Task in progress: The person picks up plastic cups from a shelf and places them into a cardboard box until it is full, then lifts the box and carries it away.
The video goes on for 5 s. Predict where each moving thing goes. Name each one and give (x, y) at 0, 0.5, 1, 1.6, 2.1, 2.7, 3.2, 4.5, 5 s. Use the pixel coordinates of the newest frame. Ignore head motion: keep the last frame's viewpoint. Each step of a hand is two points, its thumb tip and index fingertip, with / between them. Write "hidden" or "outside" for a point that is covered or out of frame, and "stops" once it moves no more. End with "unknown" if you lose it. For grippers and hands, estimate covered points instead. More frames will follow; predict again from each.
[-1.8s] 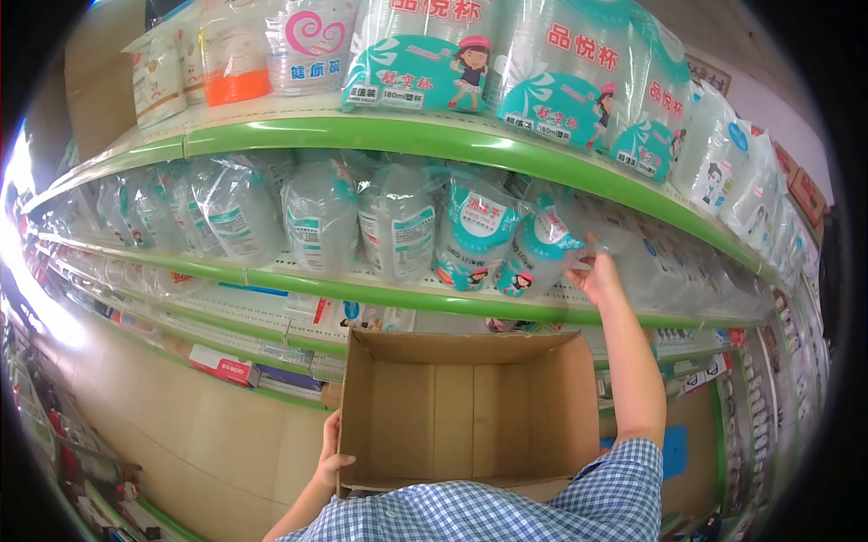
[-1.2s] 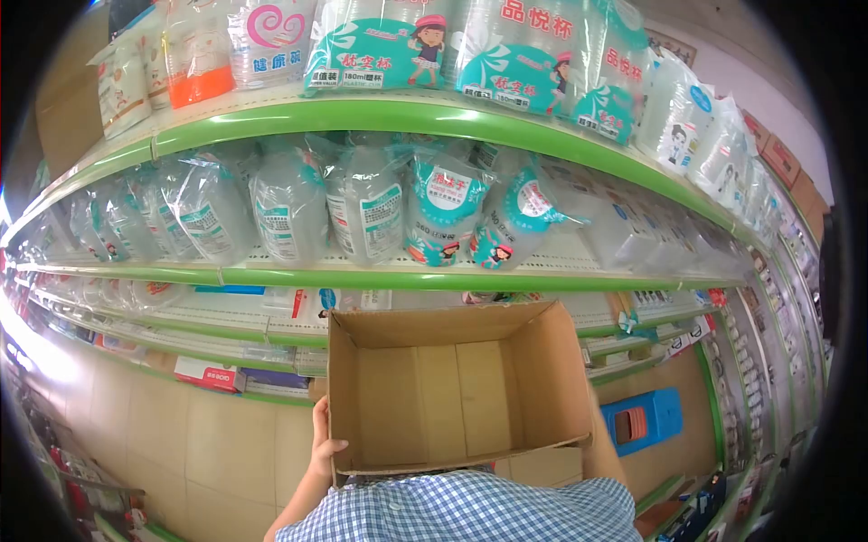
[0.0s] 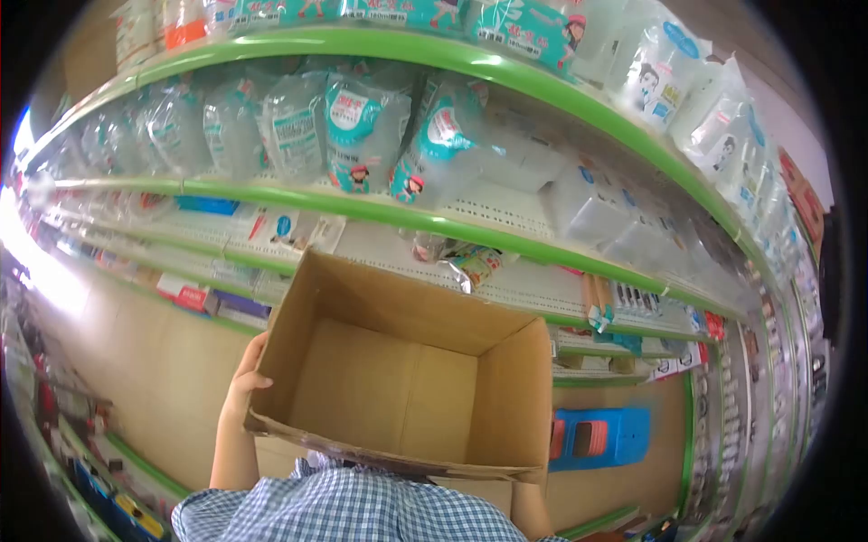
open brown cardboard box: (404, 377) (444, 412) (236, 449) (196, 471) (208, 463) (301, 377) (337, 336) (347, 294) (353, 288)
left hand: (268, 383)/(281, 330) (314, 450)/(309, 389) (117, 489)/(118, 461) (115, 512)/(115, 484) (114, 508)/(113, 481) (149, 436)/(145, 385) (170, 379)/(175, 324) (218, 310)/(225, 269) (231, 319)/(236, 280)
right hand: (553, 427)/(536, 410) (599, 434)/(581, 413) (355, 468)/(345, 440) (289, 486)/(292, 456) (310, 474)/(306, 446) unknown

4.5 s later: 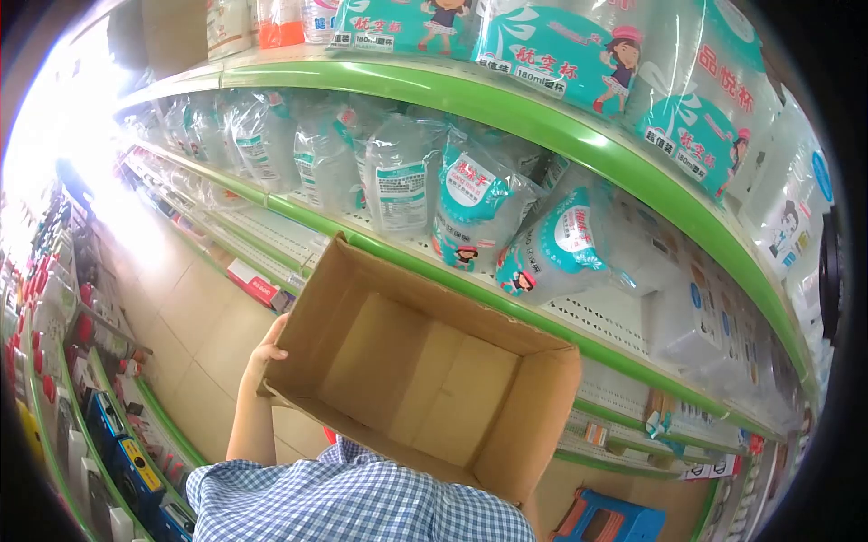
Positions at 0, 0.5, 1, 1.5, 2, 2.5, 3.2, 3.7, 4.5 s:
open brown cardboard box: (423, 373) (431, 376) (432, 404) (426, 395) (422, 399) (426, 397) (426, 386) stops
left hand: (282, 358)/(298, 312) (294, 369)/(308, 325) (298, 364)/(314, 325) (296, 362)/(311, 322) (286, 351)/(302, 325) (267, 368)/(278, 341) (267, 363)/(270, 357) (272, 355)/(276, 352) (271, 354)/(276, 352)

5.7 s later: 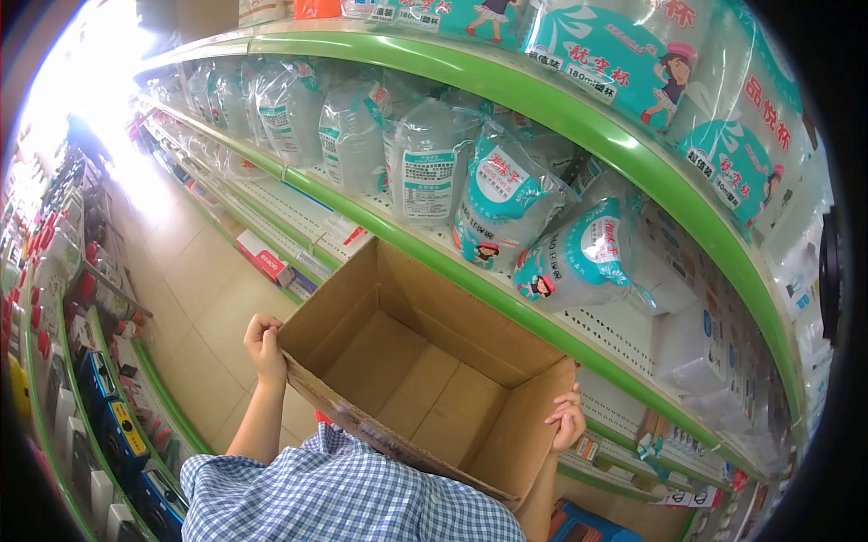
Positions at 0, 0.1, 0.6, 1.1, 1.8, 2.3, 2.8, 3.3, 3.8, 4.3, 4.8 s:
open brown cardboard box: (427, 375) (428, 375) (430, 375) (429, 377) (423, 406) (432, 397) (432, 391) (430, 382) (428, 405) (430, 394) (438, 392)
left hand: (272, 329)/(277, 329) (272, 329)/(277, 329) (272, 330)/(277, 329) (277, 330)/(281, 324) (270, 382)/(282, 336) (263, 370)/(271, 323) (275, 367)/(285, 326) (271, 356)/(287, 326) (276, 351)/(294, 335) (278, 348)/(294, 333) (297, 338)/(313, 321)
right hand: (567, 413)/(554, 416) (566, 413)/(553, 417) (567, 413)/(554, 416) (565, 414)/(553, 417) (559, 453)/(549, 457) (604, 445)/(589, 450) (584, 436)/(569, 442) (591, 427)/(577, 436) (582, 433)/(568, 447) (585, 428)/(568, 441) (583, 408)/(568, 422)

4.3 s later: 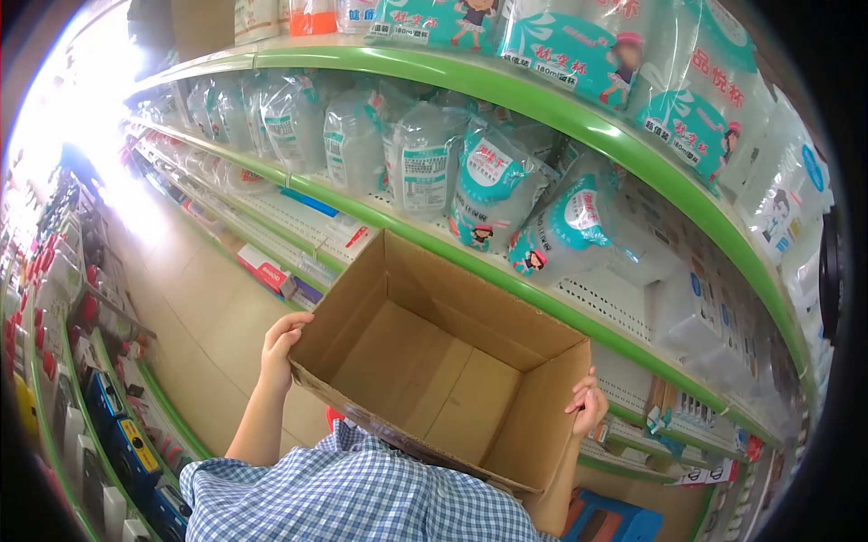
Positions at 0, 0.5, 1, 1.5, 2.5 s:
left hand: (296, 334)/(310, 320) (312, 326)/(326, 310) (313, 354)/(327, 320) (281, 346)/(294, 308) (312, 330)/(324, 303)
right hand: (591, 391)/(576, 405) (586, 374)/(574, 388) (586, 387)/(574, 401) (586, 388)/(571, 404) (579, 370)/(569, 385)

